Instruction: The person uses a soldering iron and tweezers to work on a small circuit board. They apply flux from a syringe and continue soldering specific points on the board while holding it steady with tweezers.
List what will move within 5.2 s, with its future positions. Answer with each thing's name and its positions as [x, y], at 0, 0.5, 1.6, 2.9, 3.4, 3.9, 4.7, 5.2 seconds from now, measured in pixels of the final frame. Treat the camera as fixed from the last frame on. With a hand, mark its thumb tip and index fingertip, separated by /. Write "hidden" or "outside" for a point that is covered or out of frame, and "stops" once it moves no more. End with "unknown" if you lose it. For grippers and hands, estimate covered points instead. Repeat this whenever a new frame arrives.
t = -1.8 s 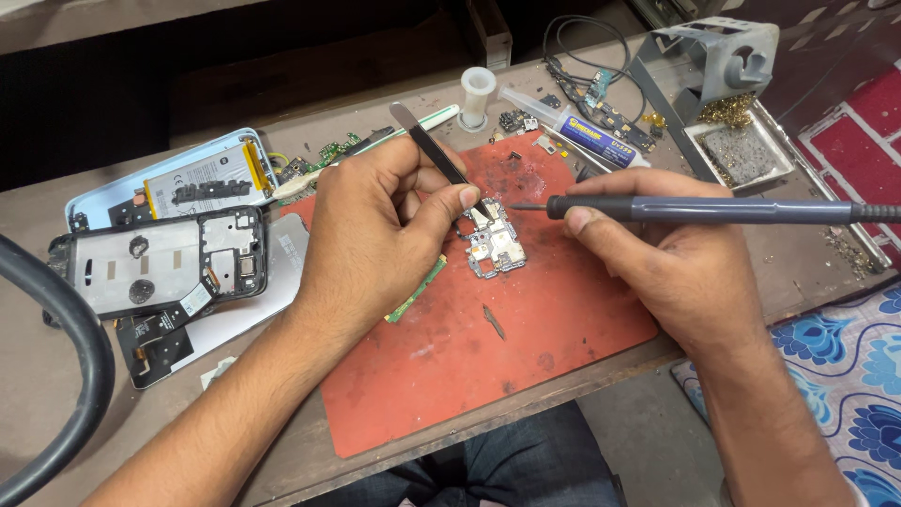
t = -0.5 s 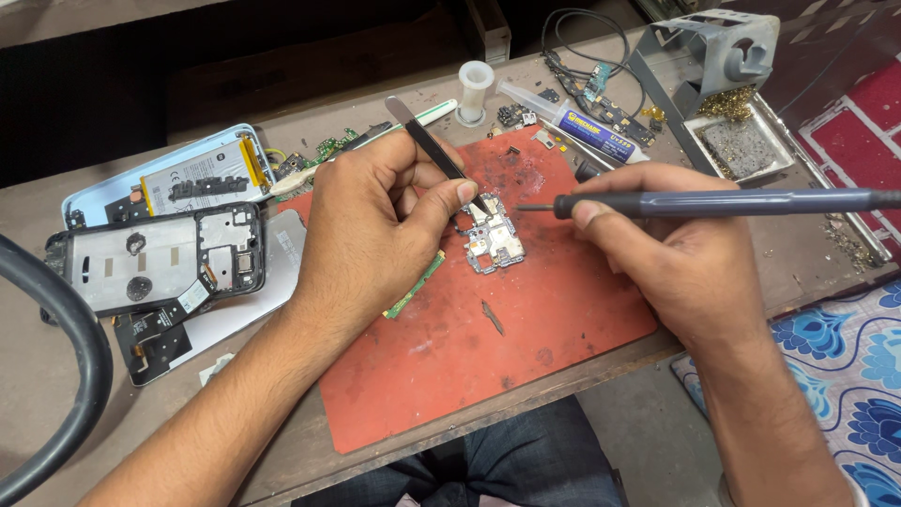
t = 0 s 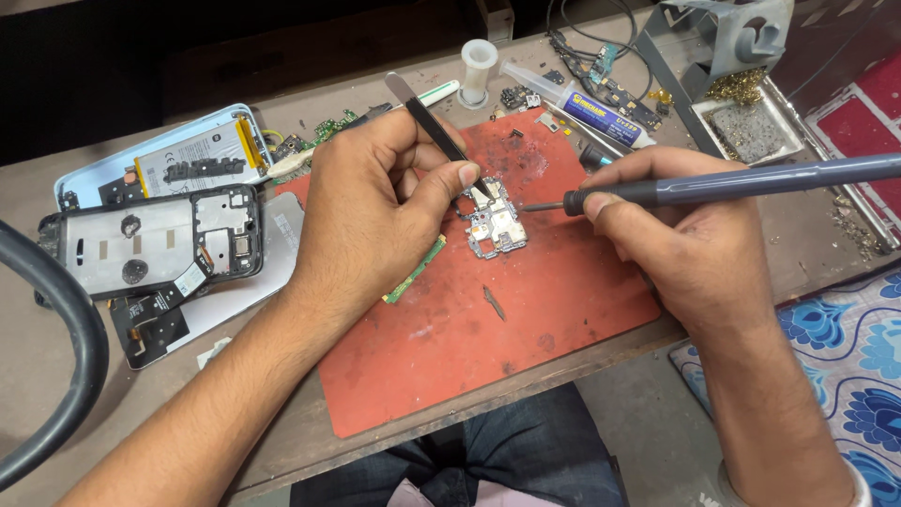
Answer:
blue-grey soldering iron: [718, 186] [724, 190] [722, 196] [776, 179] [772, 178] stops
black-handled tweezers: [439, 135] [439, 135] [440, 135] [515, 126] [512, 137] stops
flux paste syringe: [581, 107] [581, 107] [581, 107] [581, 107] [615, 119] [509, 60] [505, 90] [483, 93]
left hand: [464, 171]/[446, 181] [463, 170]/[448, 178] [463, 169]/[442, 185] [493, 125]/[509, 95] [590, 111]/[618, 107] [443, 85]/[520, 3] [476, 116]/[484, 45] [465, 101]/[465, 60]
right hand: [595, 204]/[591, 190] [593, 208]/[586, 193] [600, 232]/[591, 220] [648, 196]/[634, 198] [642, 197]/[628, 198] [644, 195]/[628, 196] stops

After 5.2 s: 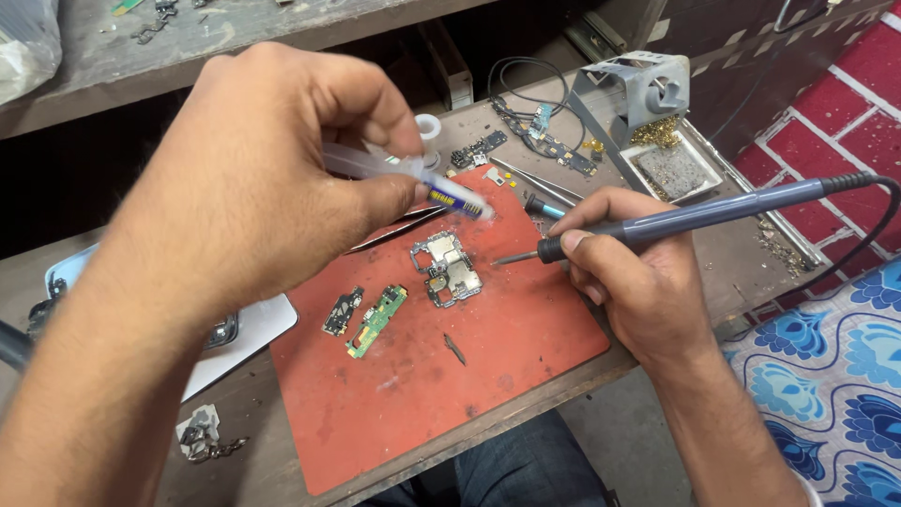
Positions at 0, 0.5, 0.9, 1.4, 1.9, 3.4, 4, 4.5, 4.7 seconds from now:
blue-grey soldering iron: [676, 220] [672, 221] [666, 222] [664, 223] [660, 223] stops
flux paste syringe: [415, 179] [459, 146] [444, 159] [446, 161] [415, 184] [414, 227] [413, 227] [403, 229] [402, 230]
left hand: [400, 187]/[397, 154] [491, 118]/outside [476, 162]/[401, 32] [472, 176]/[387, 39] [432, 212]/[315, 65] [434, 258]/[360, 118] [434, 256]/[358, 114] [423, 260]/[340, 117] [422, 256]/[340, 110]
right hand: [575, 241]/[563, 241] [572, 242]/[562, 241] [571, 242]/[558, 244] [571, 241]/[558, 243] [566, 245]/[555, 243] [560, 250]/[546, 247] stops

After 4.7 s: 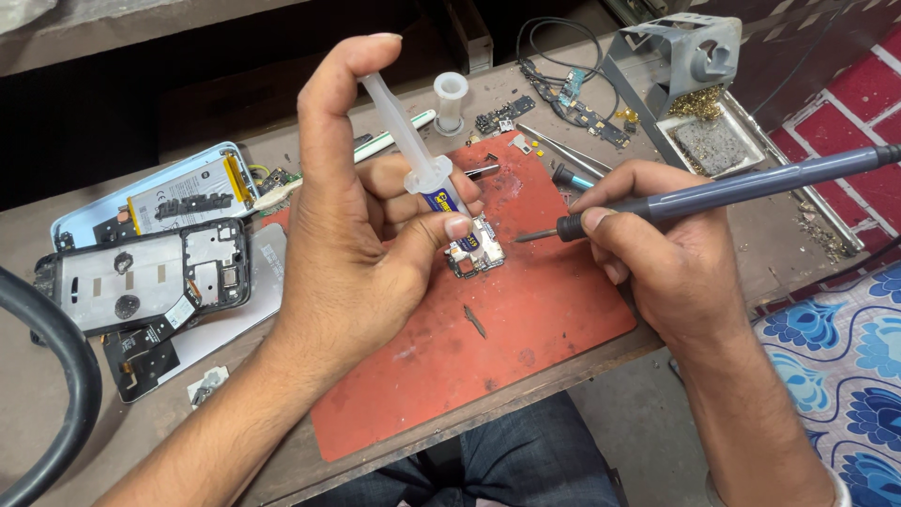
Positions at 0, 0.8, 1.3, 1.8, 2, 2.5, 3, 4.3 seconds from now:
flux paste syringe: [434, 183] [430, 186] [432, 184] [418, 190] [415, 191] [413, 193] [411, 194] [457, 142]
left hand: [451, 215]/[372, 40] [444, 218]/[370, 36] [448, 220]/[376, 50] [437, 221]/[355, 36] [433, 222]/[361, 54] [430, 222]/[360, 53] [428, 221]/[356, 47] [466, 172]/outside

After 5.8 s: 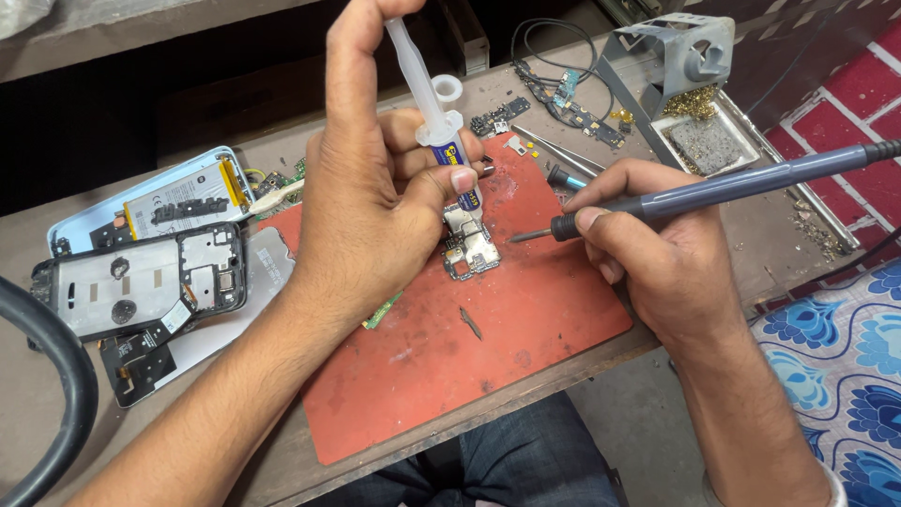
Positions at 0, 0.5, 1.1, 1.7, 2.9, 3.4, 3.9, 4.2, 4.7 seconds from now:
flux paste syringe: [443, 139] [442, 137] [433, 125] [424, 145] [395, 159] [391, 157] [396, 153] [422, 91] [532, 138]
left hand: [459, 165]/outside [456, 162]/outside [439, 148]/outside [428, 176]/[354, 10] [406, 189]/[334, 12] [402, 185]/[330, 9] [404, 177]/outside [440, 115]/outside [548, 112]/[477, 28]
right hand: [589, 218]/[577, 216] [591, 218]/[576, 217] [590, 218]/[578, 216] [591, 217]/[578, 216] [590, 219]/[576, 217] [592, 218]/[577, 218] [591, 218]/[577, 217] [591, 220]/[579, 221] [585, 240]/[572, 233]

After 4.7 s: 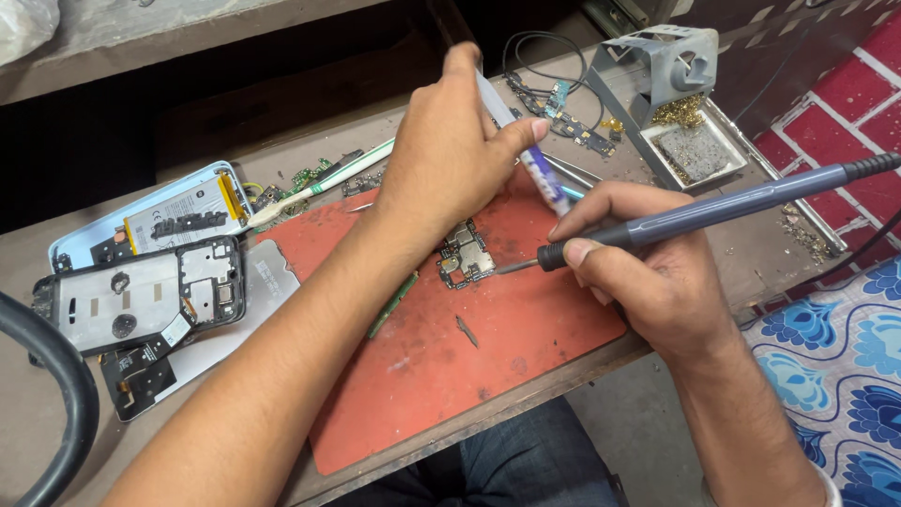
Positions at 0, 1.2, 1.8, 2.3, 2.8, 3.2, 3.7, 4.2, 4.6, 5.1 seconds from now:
black-handled tweezers: [363, 208] [408, 191] [395, 171] [430, 200] stops
flux paste syringe: [524, 148] [517, 170] stops
left hand: [539, 123]/[467, 42] [433, 205]/[437, 185] [441, 216]/[438, 200] [455, 236]/[459, 213] [452, 241]/[457, 223] stops

